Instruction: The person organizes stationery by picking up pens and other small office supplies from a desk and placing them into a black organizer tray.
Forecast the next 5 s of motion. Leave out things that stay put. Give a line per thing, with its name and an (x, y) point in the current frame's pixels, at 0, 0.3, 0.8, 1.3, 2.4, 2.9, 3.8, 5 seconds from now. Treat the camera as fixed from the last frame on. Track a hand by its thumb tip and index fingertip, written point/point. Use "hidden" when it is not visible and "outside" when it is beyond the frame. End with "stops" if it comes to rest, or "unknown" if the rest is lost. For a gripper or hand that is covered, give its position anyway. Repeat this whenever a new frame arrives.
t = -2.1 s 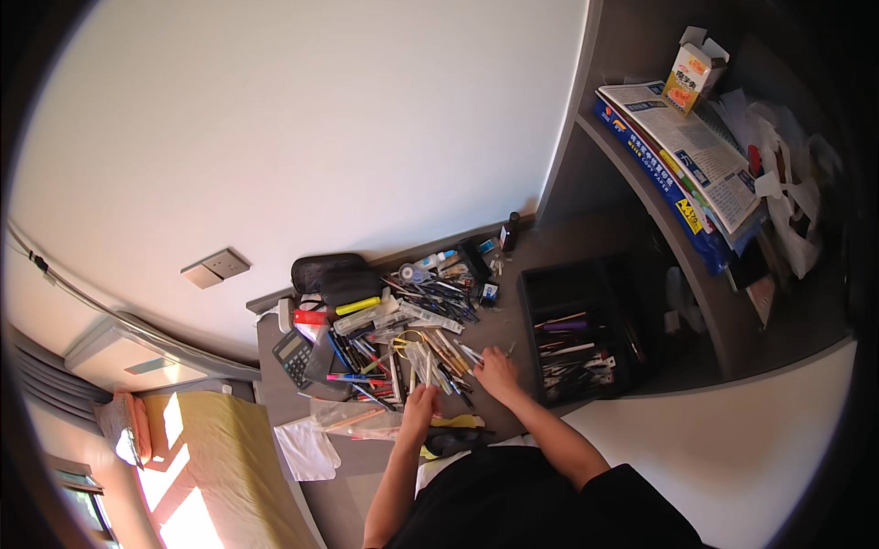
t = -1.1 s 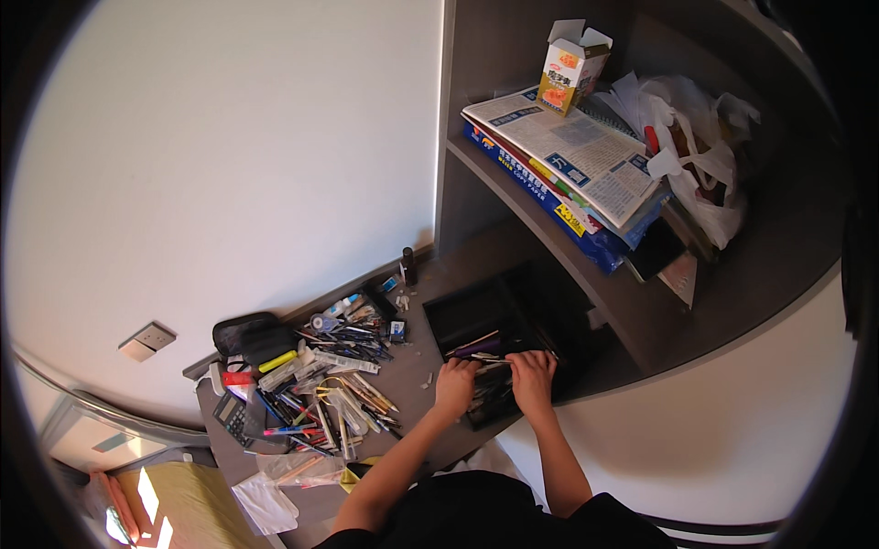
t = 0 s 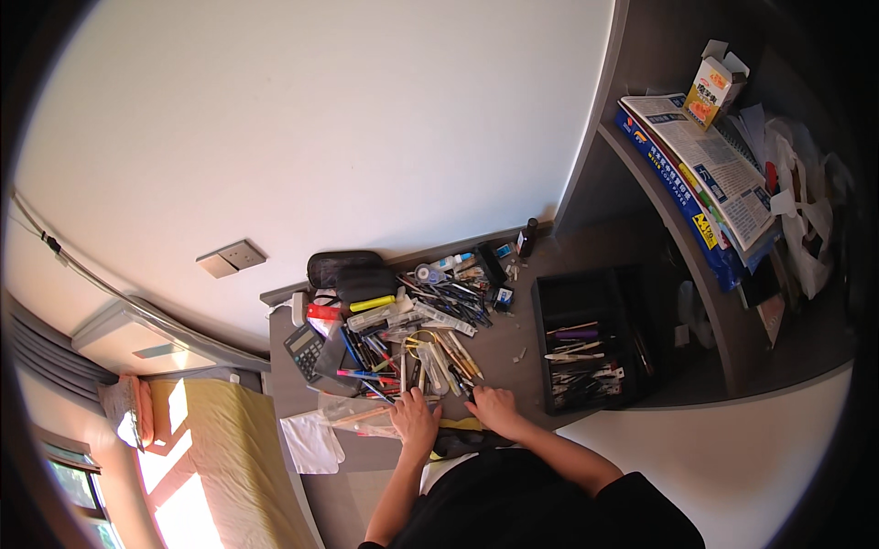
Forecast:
cream pen and black pen pair: (405, 373) (405, 377) (479, 374) (573, 340) (580, 344) stops
black and clear gel pen: (460, 380) (465, 384) (513, 376) (575, 376) hidden hidden hidden hidden
slim white pen: hidden hidden hidden hidden hidden (405, 376) (406, 374) (556, 384)
gray pen: hidden hidden hidden hidden hidden hidden (376, 382) (543, 375)
left hand: (437, 408)/(418, 397) (417, 404)/(410, 398) (463, 401)/(476, 399) (550, 357)/(551, 352) (536, 369)/(539, 358) (384, 396)/(380, 398) (374, 373)/(376, 382) (537, 388)/(531, 389)
right hand: (467, 404)/(481, 398) (468, 403)/(479, 400) (493, 398)/(491, 399) (576, 368)/(580, 380) (565, 365)/(556, 364) (489, 379)/(483, 381) (416, 391)/(408, 388) (561, 371)/(560, 371)

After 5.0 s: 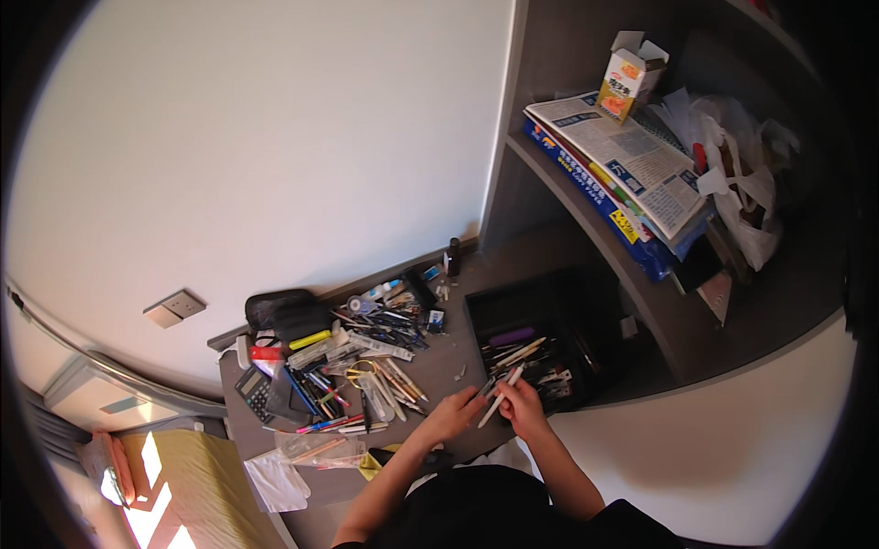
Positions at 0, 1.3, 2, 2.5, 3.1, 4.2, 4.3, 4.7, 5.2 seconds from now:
slim white pen: (501, 395) (524, 337) stops
dark gray pen: hidden hidden (357, 413) (390, 403) (523, 376) hidden hidden hidden hidden
pink and blue pen: (319, 425) hidden hidden (335, 419) (436, 362) (509, 362) stops
left hand: (482, 402)/(477, 404) (324, 424)/(325, 418) (345, 423)/(344, 419) (347, 424)/(345, 418) (439, 371)/(438, 362) (393, 416)/(393, 406) (360, 422)/(358, 414) (351, 425)/(351, 420) (349, 421)/(349, 418)
right hand: (504, 382)/(503, 382) (440, 380)/(435, 371) (370, 416)/(370, 416) (396, 402)/(391, 398) (536, 359)/(530, 361) (512, 374)/(503, 372) (473, 387)/(467, 384) (377, 430)/(378, 425) (375, 423)/(374, 419)

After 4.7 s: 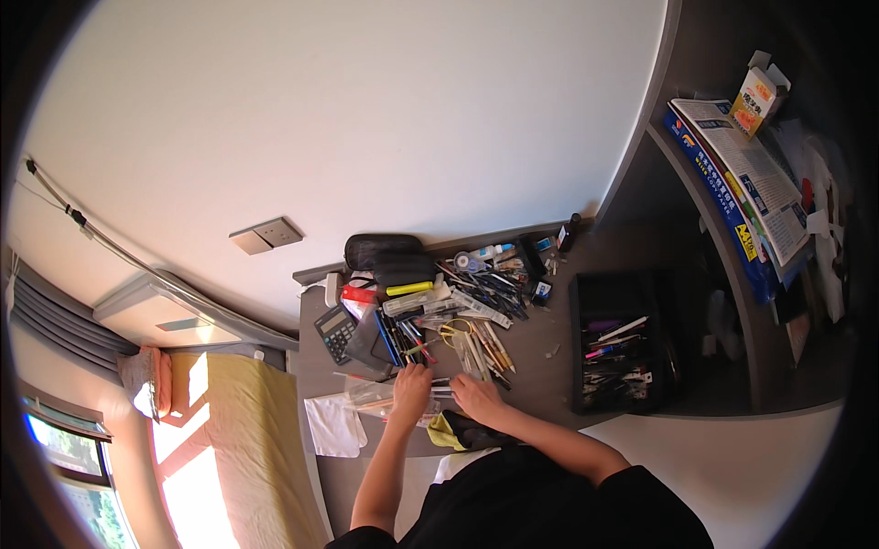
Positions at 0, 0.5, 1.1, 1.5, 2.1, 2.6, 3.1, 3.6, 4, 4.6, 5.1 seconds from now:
thin dark pen: (439, 382) (437, 383) (441, 378) (616, 381) hidden hidden hidden hidden hidden hidden hidden
white patterned pen: hidden hidden hidden (456, 395) (404, 372) (461, 384) (608, 351) (604, 335) (607, 333) (616, 329) (616, 329)
red and clear pen: (441, 394) (441, 394) (441, 394) (441, 398) (442, 403) (520, 389) (622, 343) hidden hidden hidden hidden
clear plastic bag with pencils: (374, 398) (374, 398) (374, 398) (374, 398) (374, 398) (374, 398) (374, 398) (374, 398) (374, 398) (374, 398) (397, 407)
left hand: (427, 382)/(428, 377) (426, 378)/(427, 375) (422, 377)/(424, 369) (444, 392)/(446, 391) (408, 372)/(405, 363) (454, 386)/(451, 370) (611, 352)/(609, 348) (583, 376)/(586, 367) (576, 378)/(580, 371) (391, 379)/(387, 381) (393, 385)/(393, 380)
right hand: (453, 393)/(456, 388) (452, 385)/(452, 381) (454, 389)/(459, 381) (625, 392)/(625, 385) (455, 405)/(457, 397) (542, 405)/(544, 399) (631, 336)/(631, 325) (604, 360)/(602, 346) (621, 340)/(616, 328) (524, 375)/(523, 363) (477, 381)/(474, 371)

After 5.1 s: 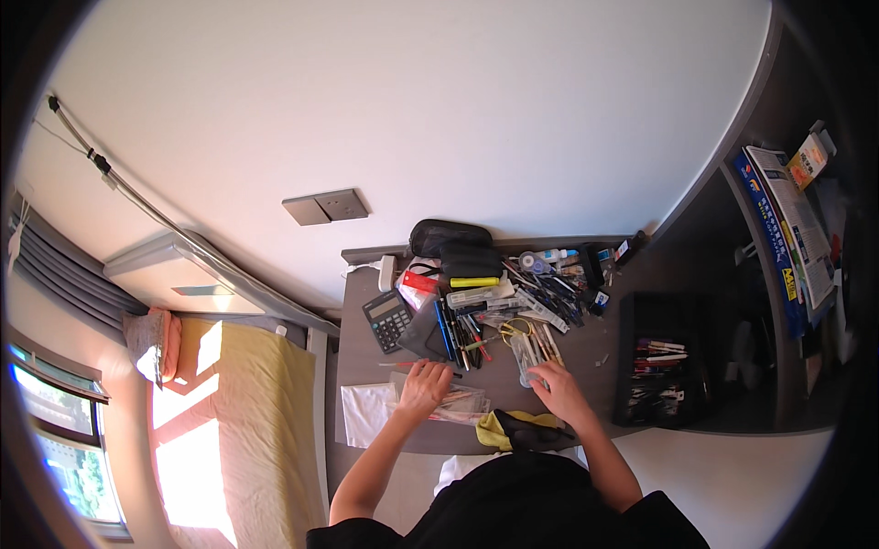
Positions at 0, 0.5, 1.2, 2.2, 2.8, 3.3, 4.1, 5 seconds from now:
long black pen: (437, 373) (382, 361) (428, 370) (417, 419) (425, 410) (504, 385) (626, 361) hidden
clear plastic bag with pencils: (442, 401) (445, 400) (445, 400) (433, 377) stops
light blue and tan pen: hidden hidden hidden hidden (553, 350) (548, 340) (643, 379) (660, 366)
left hand: (445, 379)/(447, 374) (395, 356)/(394, 355) (441, 375)/(442, 366) (437, 414)/(439, 410) (428, 387)/(437, 391) (498, 380)/(504, 369) (622, 358)/(629, 354) (536, 389)/(534, 377)
right hand: (534, 383)/(531, 372) (535, 387)/(534, 377) (533, 398)/(532, 388) (476, 388)/(463, 373) (478, 404)/(472, 382) (530, 365)/(538, 351) (645, 380)/(638, 372) (643, 375)/(635, 377)

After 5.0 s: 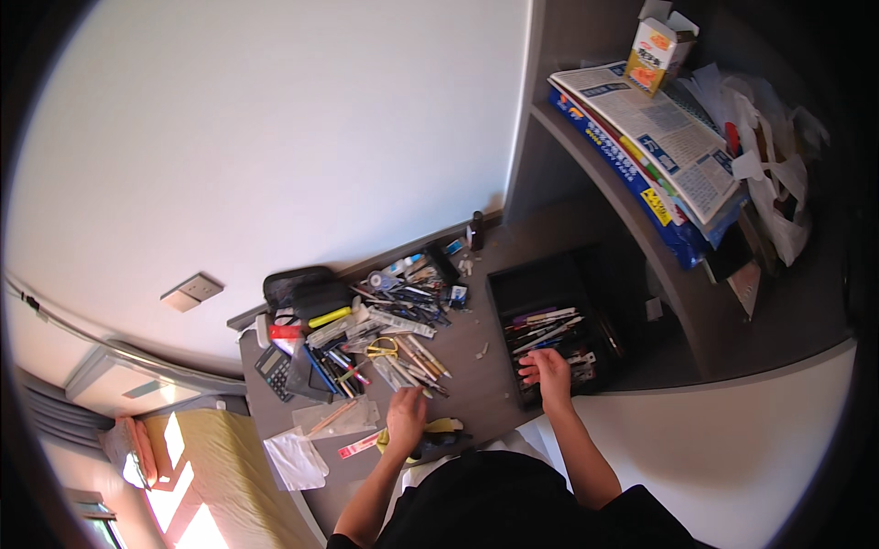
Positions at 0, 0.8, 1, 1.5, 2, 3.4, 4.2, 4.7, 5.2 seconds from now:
clear plastic tube case: (390, 375) (376, 394) (382, 397) (415, 389) (514, 349) hidden hidden hidden hidden
thick white pen: (402, 372) (402, 372) (404, 373) (528, 338) (534, 345) stops
white and silver pen: hidden hidden hidden hidden (425, 378) (425, 378) (426, 376) (504, 369) (529, 374)
long white gel pen: hidden hidden hidden hidden (419, 364) (419, 364) (419, 364) (412, 356) (492, 372)
black and gold pen: hidden hidden hidden hidden hidden hidden hidden (416, 367) (466, 338)
left hand: (426, 397)/(420, 387) (386, 393)/(376, 382) (384, 397)/(388, 390) (413, 384)/(422, 382) (503, 363)/(505, 354) (425, 396)/(427, 387) (399, 385)/(393, 381) (413, 374)/(416, 370) (476, 345)/(474, 352)
right hand: (533, 351)/(525, 355) (417, 392)/(421, 380) (418, 391)/(424, 384) (548, 340)/(551, 337) (524, 370)/(529, 364) (466, 383)/(464, 378) (442, 385)/(442, 379) (499, 376)/(498, 374) (522, 381)/(520, 373)

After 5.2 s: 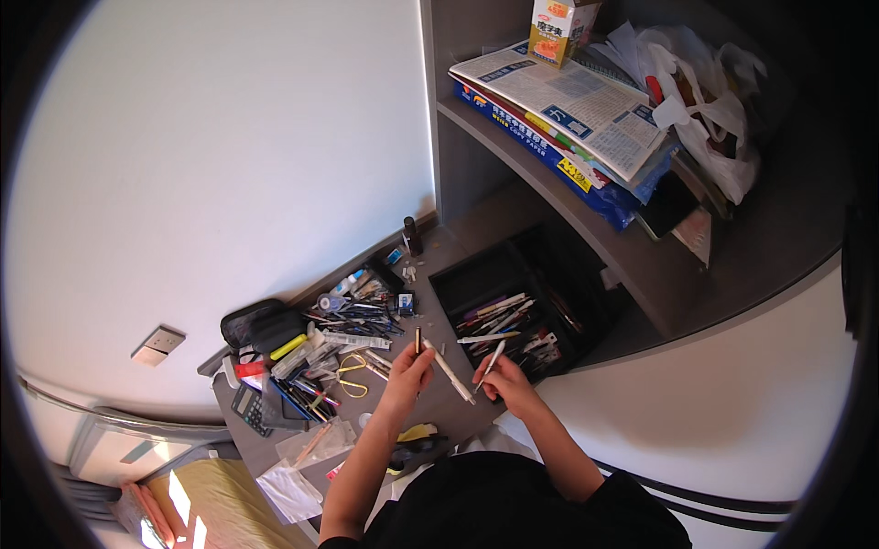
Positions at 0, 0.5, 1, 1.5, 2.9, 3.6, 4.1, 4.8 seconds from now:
white and silver pen: (489, 366) (515, 352) (531, 344) (527, 338) hidden hidden hidden hidden
long white gel pen: (449, 372) (503, 354) (523, 344) (516, 333) hidden hidden hidden hidden
black and gold pen: (418, 343) (483, 322) (503, 308) hidden hidden hidden hidden hidden
yellow-handled scissors: (352, 375) (352, 375) (352, 375) (352, 375) (352, 375) (358, 372) (389, 386) (460, 381)
left hand: (429, 349)/(429, 355) (482, 334)/(476, 328) (493, 318)/(491, 308) (491, 341)/(496, 331) (412, 378)/(412, 369) (358, 374)/(355, 370) (386, 391)/(387, 385) (451, 390)/(462, 376)
right hand: (484, 374)/(481, 368) (503, 358)/(492, 357) (520, 348)/(516, 344) (521, 340)/(516, 336) (505, 348)/(500, 348) (396, 392)/(393, 374) (404, 385)/(401, 383) (476, 379)/(475, 373)

